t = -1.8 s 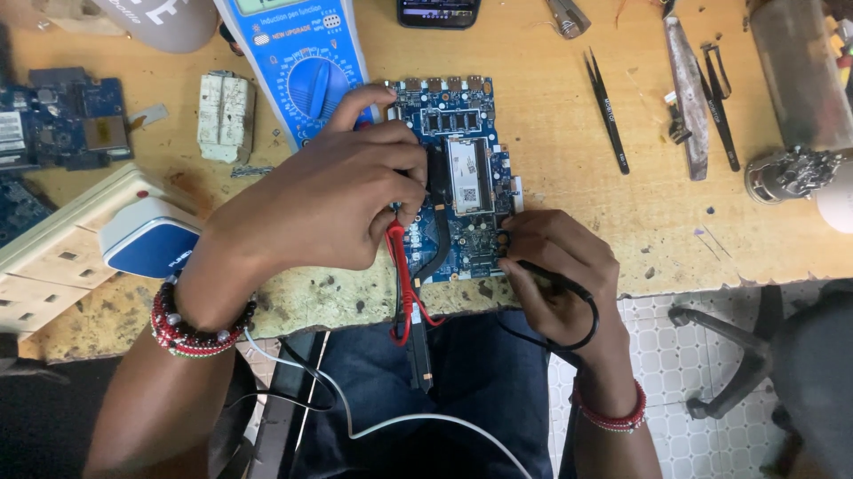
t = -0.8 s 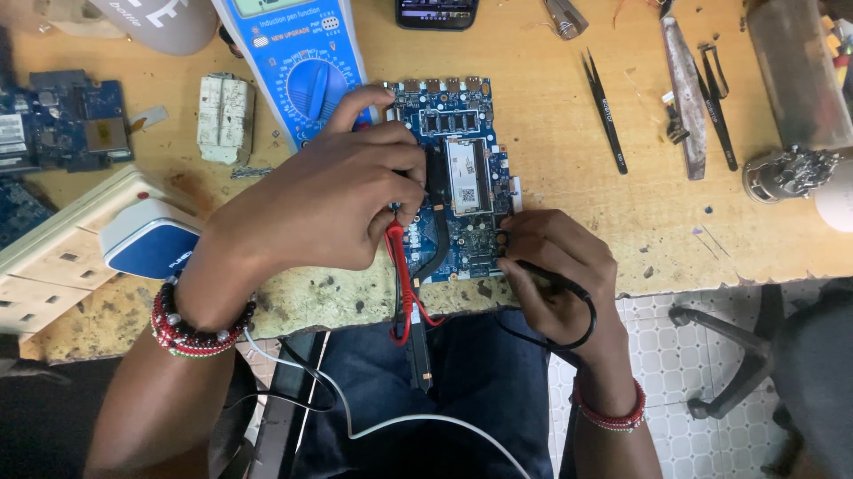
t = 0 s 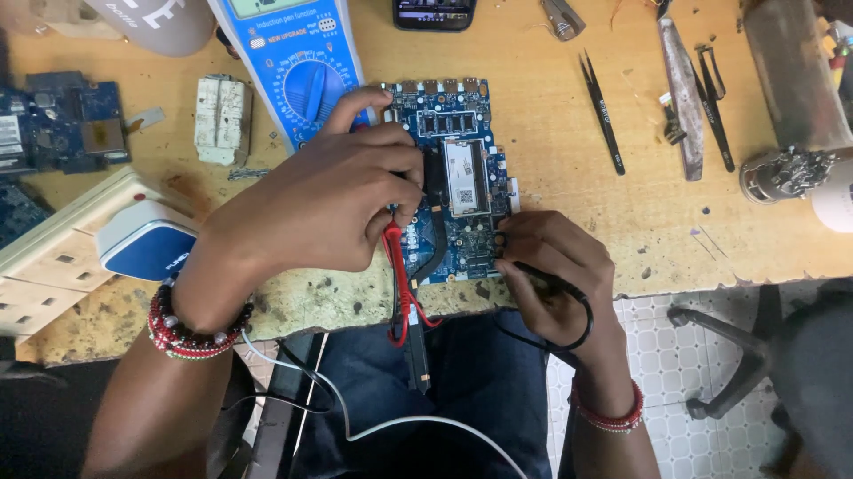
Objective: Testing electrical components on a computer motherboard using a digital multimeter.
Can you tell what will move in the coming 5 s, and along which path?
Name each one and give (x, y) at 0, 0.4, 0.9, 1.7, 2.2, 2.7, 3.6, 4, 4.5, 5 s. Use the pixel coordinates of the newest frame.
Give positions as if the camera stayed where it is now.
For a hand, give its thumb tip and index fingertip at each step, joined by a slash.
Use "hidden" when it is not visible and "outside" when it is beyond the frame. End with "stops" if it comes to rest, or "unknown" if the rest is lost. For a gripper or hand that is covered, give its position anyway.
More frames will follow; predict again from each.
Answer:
red multimeter probe: (393, 237) (394, 235) (388, 238) (385, 242) (384, 244) (383, 253) stops
left hand: (377, 213)/(385, 239) (382, 213)/(386, 238) (385, 214)/(381, 243) (382, 215)/(375, 245) (395, 220)/(379, 242) (395, 227)/(384, 241) stops

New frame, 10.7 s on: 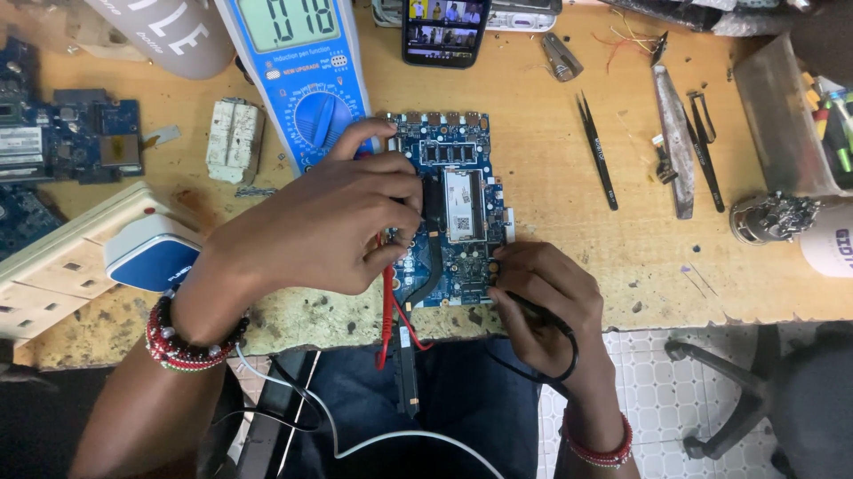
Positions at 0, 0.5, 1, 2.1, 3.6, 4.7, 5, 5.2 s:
black multimeter probe: (522, 301) (522, 301) (522, 301) (522, 301) (521, 299) (572, 259) (544, 265) (543, 262)
right hand: (488, 289)/(492, 290) (489, 290)/(492, 290) (489, 288)/(492, 291) (489, 289)/(492, 288) (491, 287)/(494, 289) (543, 236)/(547, 242) (518, 259)/(521, 250) (519, 257)/(523, 250)

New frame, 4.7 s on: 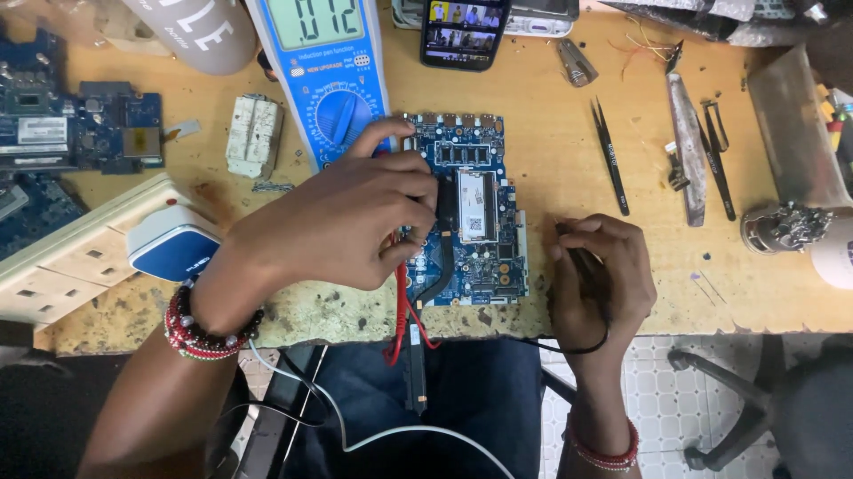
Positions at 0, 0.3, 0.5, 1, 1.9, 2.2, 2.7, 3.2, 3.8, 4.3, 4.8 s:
black multimeter probe: (582, 263) (554, 269) (553, 265) (562, 268) (545, 282) stops
right hand: (554, 240)/(557, 246) (528, 262)/(532, 252) (529, 260)/(534, 253) (532, 261)/(535, 258) (516, 271)/(521, 271) (513, 271)/(521, 269) (509, 270)/(515, 269) (511, 272)/(518, 270) stops

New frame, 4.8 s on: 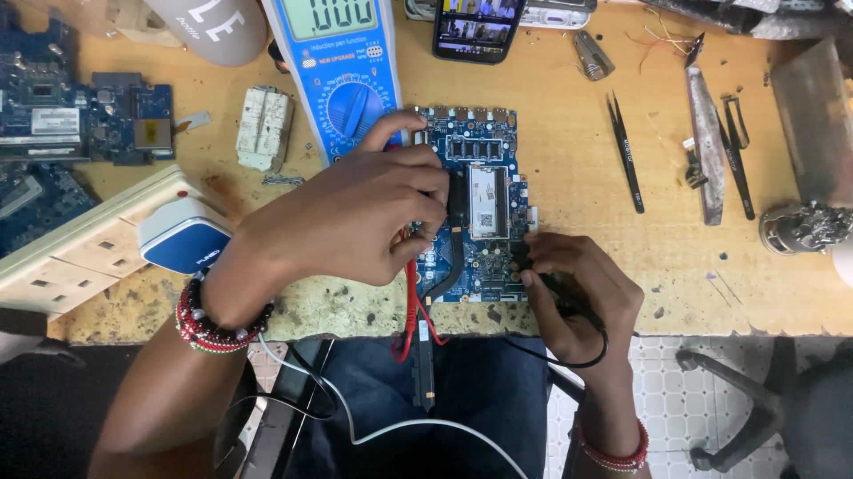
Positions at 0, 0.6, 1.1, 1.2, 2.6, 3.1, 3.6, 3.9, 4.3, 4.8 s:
right hand: (527, 270)/(532, 271) (531, 270)/(533, 269) (528, 268)/(533, 269) (530, 269)/(534, 270) (523, 271)/(531, 269) (514, 272)/(528, 265) (515, 272)/(526, 267) (516, 272)/(525, 268) (513, 278)/(523, 269) (509, 277)/(516, 274)

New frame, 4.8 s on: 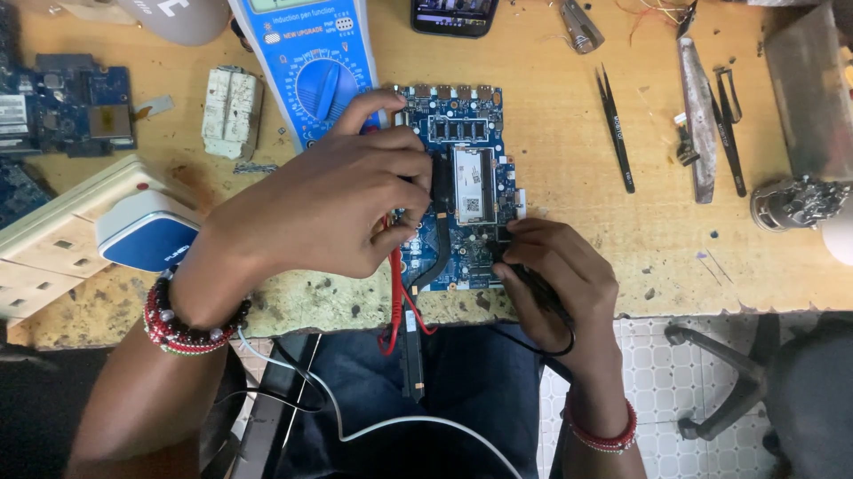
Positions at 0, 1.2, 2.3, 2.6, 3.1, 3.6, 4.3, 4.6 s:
black multimeter probe: (529, 278) (531, 276) (528, 275) (528, 274) (528, 275) (524, 275) (364, 304) (426, 296)
red multimeter probe: (396, 254) (395, 254) (392, 252) (393, 255) (394, 256) (383, 255) (189, 320) (266, 292)
left hand: (409, 229)/(394, 240) (408, 226)/(392, 241) (409, 227)/(392, 239) (406, 222)/(388, 240) (408, 225)/(394, 237) (373, 232)/(359, 248) (208, 303)/(208, 295) (306, 262)/(287, 271)
right hand: (495, 265)/(503, 261) (496, 262)/(505, 259) (496, 261)/(505, 257) (496, 263)/(503, 256) (496, 264)/(505, 257) (465, 264)/(475, 258) (322, 303)/(330, 294) (398, 286)/(406, 279)

